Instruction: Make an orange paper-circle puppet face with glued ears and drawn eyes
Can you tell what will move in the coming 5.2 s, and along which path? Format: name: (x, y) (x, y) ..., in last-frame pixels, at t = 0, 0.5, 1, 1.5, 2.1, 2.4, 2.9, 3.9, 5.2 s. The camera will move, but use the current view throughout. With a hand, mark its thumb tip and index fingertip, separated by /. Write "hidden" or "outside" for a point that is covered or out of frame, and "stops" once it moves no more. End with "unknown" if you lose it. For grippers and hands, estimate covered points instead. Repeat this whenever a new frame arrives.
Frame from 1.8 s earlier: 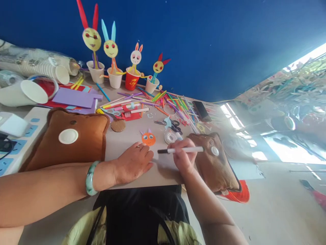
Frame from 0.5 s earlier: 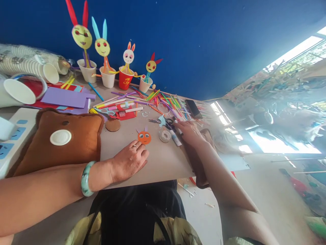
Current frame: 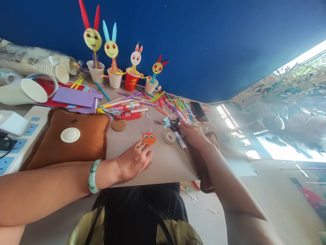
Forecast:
white marker with brown tip: (137, 110) (137, 110) (137, 110) (185, 156) (168, 163) (170, 160) (210, 156) (169, 146) (165, 146)
small brown marker cap: (127, 113) (127, 113) (127, 113) (166, 159) (151, 162) (152, 160) (151, 164) stops
left hand: (149, 159)/(146, 157) (148, 159)/(146, 157) (148, 159)/(145, 157) (153, 169)/(146, 157) (149, 160)/(146, 157) (150, 161)/(147, 156) (149, 164)/(144, 157) stops
right hand: (186, 132)/(176, 126) (153, 118)/(149, 114) (149, 111)/(147, 110) (194, 151)/(191, 151) (154, 161)/(152, 161) (158, 157)/(157, 160) (195, 149)/(190, 155) (160, 144)/(161, 145) (156, 144)/(157, 146)

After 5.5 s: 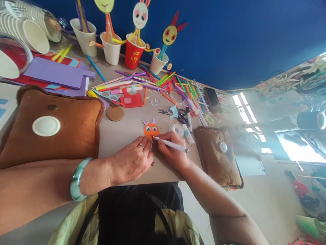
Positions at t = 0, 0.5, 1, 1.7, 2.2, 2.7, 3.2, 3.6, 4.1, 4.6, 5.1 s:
white marker with brown tip: (171, 144) (174, 142) (172, 144) (170, 144) (174, 143) (171, 144) (171, 145) (171, 145) (184, 142) (177, 142) (170, 142)
right hand: (160, 139)/(162, 141) (162, 138)/(163, 140) (162, 140)/(163, 140) (160, 139)/(162, 140) (163, 139)/(165, 140) (160, 140)/(162, 141) (162, 139)/(164, 141) (161, 139)/(163, 141) (173, 135)/(175, 136) unknown

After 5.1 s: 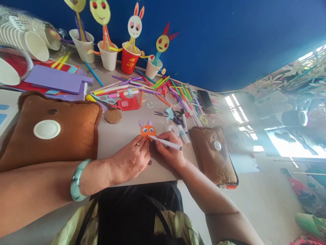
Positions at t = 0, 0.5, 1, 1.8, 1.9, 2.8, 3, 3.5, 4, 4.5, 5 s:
white marker with brown tip: (166, 142) (165, 143) (166, 143) (171, 140) (171, 140) (176, 140) stops
right hand: (157, 140)/(159, 141) (156, 141)/(156, 141) (158, 141)/(159, 141) (164, 137)/(165, 140) (163, 137)/(165, 140) (168, 136)/(169, 140) stops

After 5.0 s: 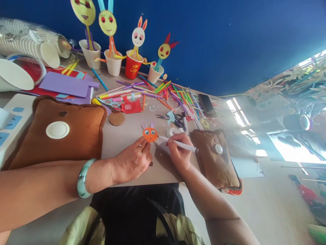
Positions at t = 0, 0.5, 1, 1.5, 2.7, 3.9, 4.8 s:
white marker with brown tip: (179, 144) (179, 144) (180, 144) (180, 144) (178, 144) (169, 142) (168, 142)
right hand: (170, 139)/(172, 143) (170, 139)/(172, 144) (170, 139)/(172, 143) (170, 139)/(172, 143) (170, 140)/(170, 143) (162, 140)/(164, 142) (161, 141)/(163, 142)

